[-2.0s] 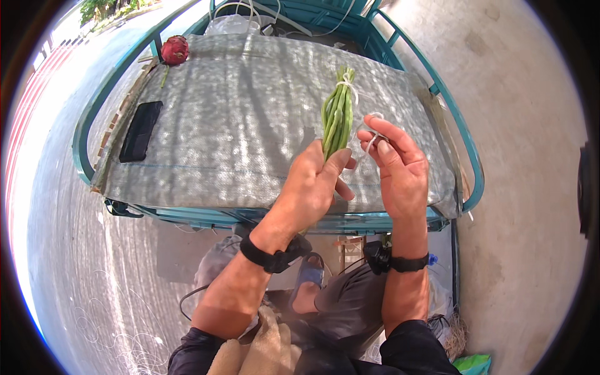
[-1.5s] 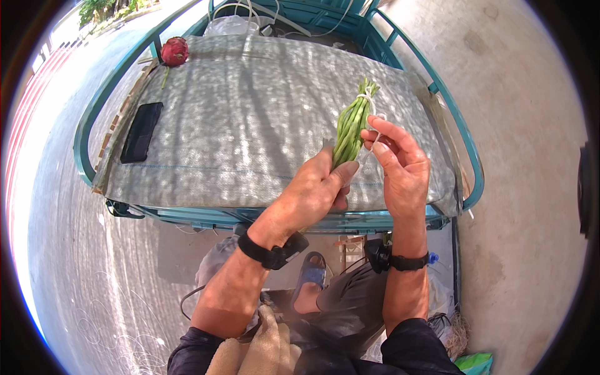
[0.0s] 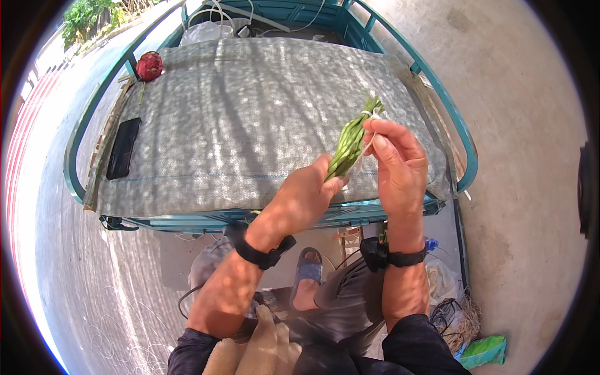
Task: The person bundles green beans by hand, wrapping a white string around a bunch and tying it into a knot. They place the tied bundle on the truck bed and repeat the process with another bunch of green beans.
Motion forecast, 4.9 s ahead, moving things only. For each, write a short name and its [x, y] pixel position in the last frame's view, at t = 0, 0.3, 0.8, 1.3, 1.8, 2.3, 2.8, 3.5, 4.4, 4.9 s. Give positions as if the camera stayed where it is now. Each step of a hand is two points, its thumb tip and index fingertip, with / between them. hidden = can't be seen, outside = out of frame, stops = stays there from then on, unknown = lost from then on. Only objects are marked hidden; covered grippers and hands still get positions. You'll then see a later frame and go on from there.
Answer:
bunch of green beans: [340, 164] [344, 176] [352, 189] [351, 168] [333, 149] [323, 160] [313, 146] [323, 159] stops
white string: [368, 145] [367, 142] [354, 153] [351, 162] [328, 142] [325, 158] [320, 153] [325, 163] [330, 170] [331, 173]
left hand: [341, 176]/[332, 167] [340, 190]/[332, 177] [362, 200]/[350, 197] [362, 176]/[360, 190] [338, 150]/[347, 171] [335, 163]/[332, 186] [321, 158]/[304, 165] [322, 168]/[311, 160] stops
right hand: [372, 139]/[371, 124] [382, 126]/[378, 109] [356, 132]/[343, 120] [425, 113]/[421, 86] [338, 150]/[322, 126] [346, 173]/[333, 167] [341, 165]/[341, 171] [346, 164]/[349, 172] [356, 168]/[360, 174] [354, 174]/[358, 177]

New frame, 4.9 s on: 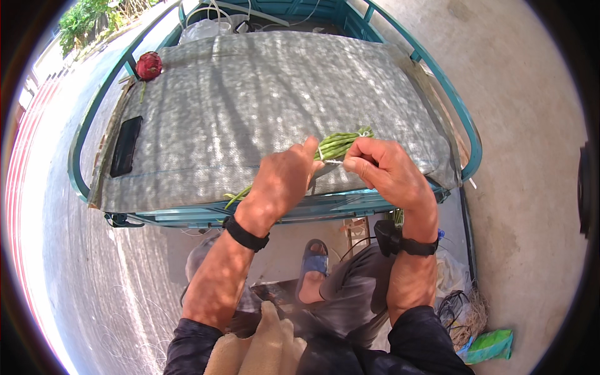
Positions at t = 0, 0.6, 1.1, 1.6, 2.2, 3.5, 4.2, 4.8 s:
bunch of green beans: [322, 152] [334, 162] [339, 163] [313, 139] [290, 139] [301, 165] [302, 167] [306, 159]
white string: [329, 161] [338, 158] [343, 159] [319, 136] [300, 142] [308, 158] [309, 152] [309, 159]
left hand: [320, 161]/[307, 152] [333, 175]/[325, 153] [337, 172]/[334, 144] [324, 141]/[312, 139] [288, 126]/[292, 139] [299, 152]/[301, 144] [304, 154]/[302, 148] [306, 146]/[299, 147]
right hand: [351, 161]/[356, 164] [331, 135]/[336, 138] [330, 134]/[338, 140] [384, 93]/[383, 97] [310, 154]/[309, 146] [316, 143]/[317, 149] [308, 122]/[304, 123] [317, 158]/[327, 150]

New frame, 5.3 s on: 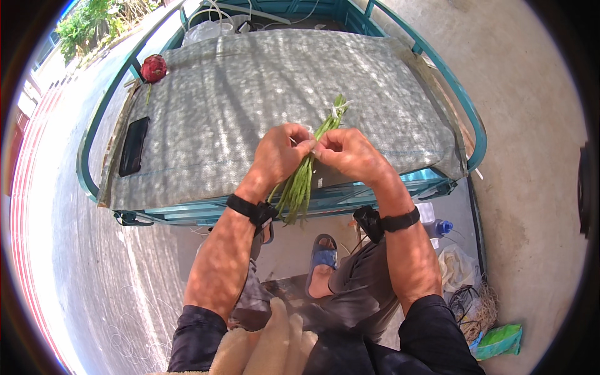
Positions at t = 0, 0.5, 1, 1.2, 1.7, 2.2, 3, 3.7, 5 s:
right hand: [317, 150]/[323, 153] [319, 133]/[320, 135] [319, 131]/[317, 131] [320, 130]/[320, 127] [324, 131]/[327, 124] [314, 144]/[318, 128] [318, 139]/[321, 139] [313, 147]/[319, 151] [324, 152]/[331, 157]

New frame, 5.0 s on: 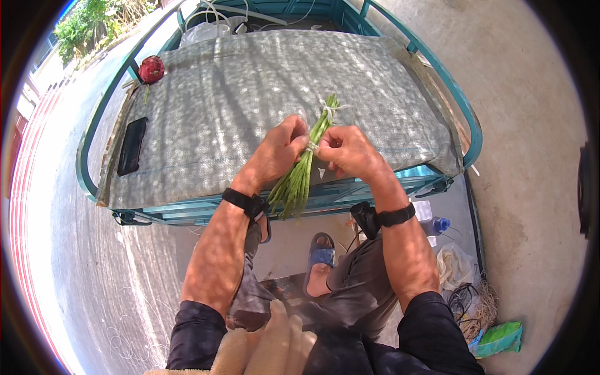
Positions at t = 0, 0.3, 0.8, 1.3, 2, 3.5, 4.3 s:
bunch of green beans: [308, 153] [309, 153] [308, 153] [307, 153] [302, 156] [299, 157] [293, 159]
white string: [312, 147] [311, 149] [309, 149] [309, 145] [299, 139] [295, 143] [290, 145]
left hand: [304, 136]/[303, 136] [303, 134]/[303, 136] [300, 131]/[299, 133] [300, 130]/[300, 129] [301, 141]/[300, 134] [290, 133]/[289, 129] [283, 134]/[286, 120]
right hand: [320, 149]/[327, 155] [322, 157]/[328, 159] [325, 161]/[332, 161] [323, 137]/[329, 144] [308, 135]/[313, 140] [300, 143]/[303, 148] [297, 143]/[301, 146]

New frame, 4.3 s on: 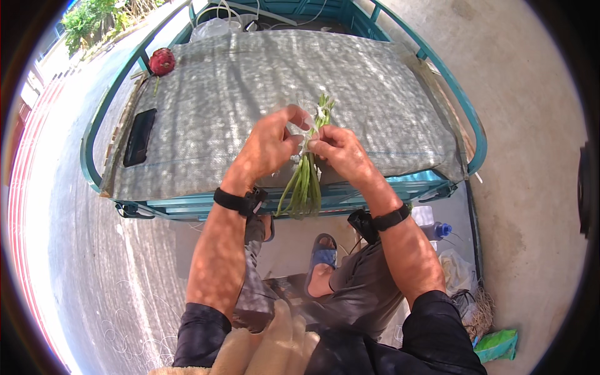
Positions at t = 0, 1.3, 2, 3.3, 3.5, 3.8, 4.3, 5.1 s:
left hand: [300, 131]/[303, 118] [307, 138]/[302, 140] [305, 140]/[301, 135] [308, 140]/[308, 142] [309, 140]/[307, 143] [312, 142]/[308, 145] stops

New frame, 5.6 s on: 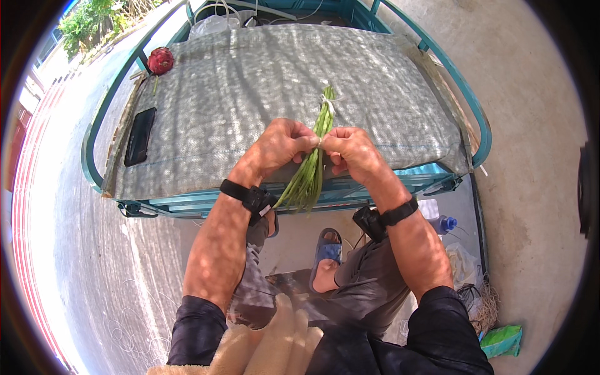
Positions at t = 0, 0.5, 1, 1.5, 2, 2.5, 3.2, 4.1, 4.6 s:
bunch of green beans: [317, 149] [317, 150] [317, 149] [316, 148] [317, 152] [317, 123] [290, 105] [162, 74] [182, 103]
white string: [320, 142] [320, 144] [320, 145] [318, 144] [317, 144] [314, 123] [290, 105] hidden hidden
left hand: [318, 139]/[312, 143] [315, 136]/[310, 141] [311, 140]/[307, 143] [312, 137]/[307, 139] [311, 151]/[302, 145] [306, 125]/[303, 113] [292, 104]/[293, 96] [168, 35]/[168, 41] [190, 76]/[179, 67]
right hand: [321, 138]/[326, 145] [327, 141]/[335, 149] [331, 151]/[339, 154] [329, 146]/[334, 152] [307, 136]/[330, 142] [314, 120]/[327, 131] [333, 87]/[323, 84] [318, 146]/[320, 126] [305, 181]/[304, 156]

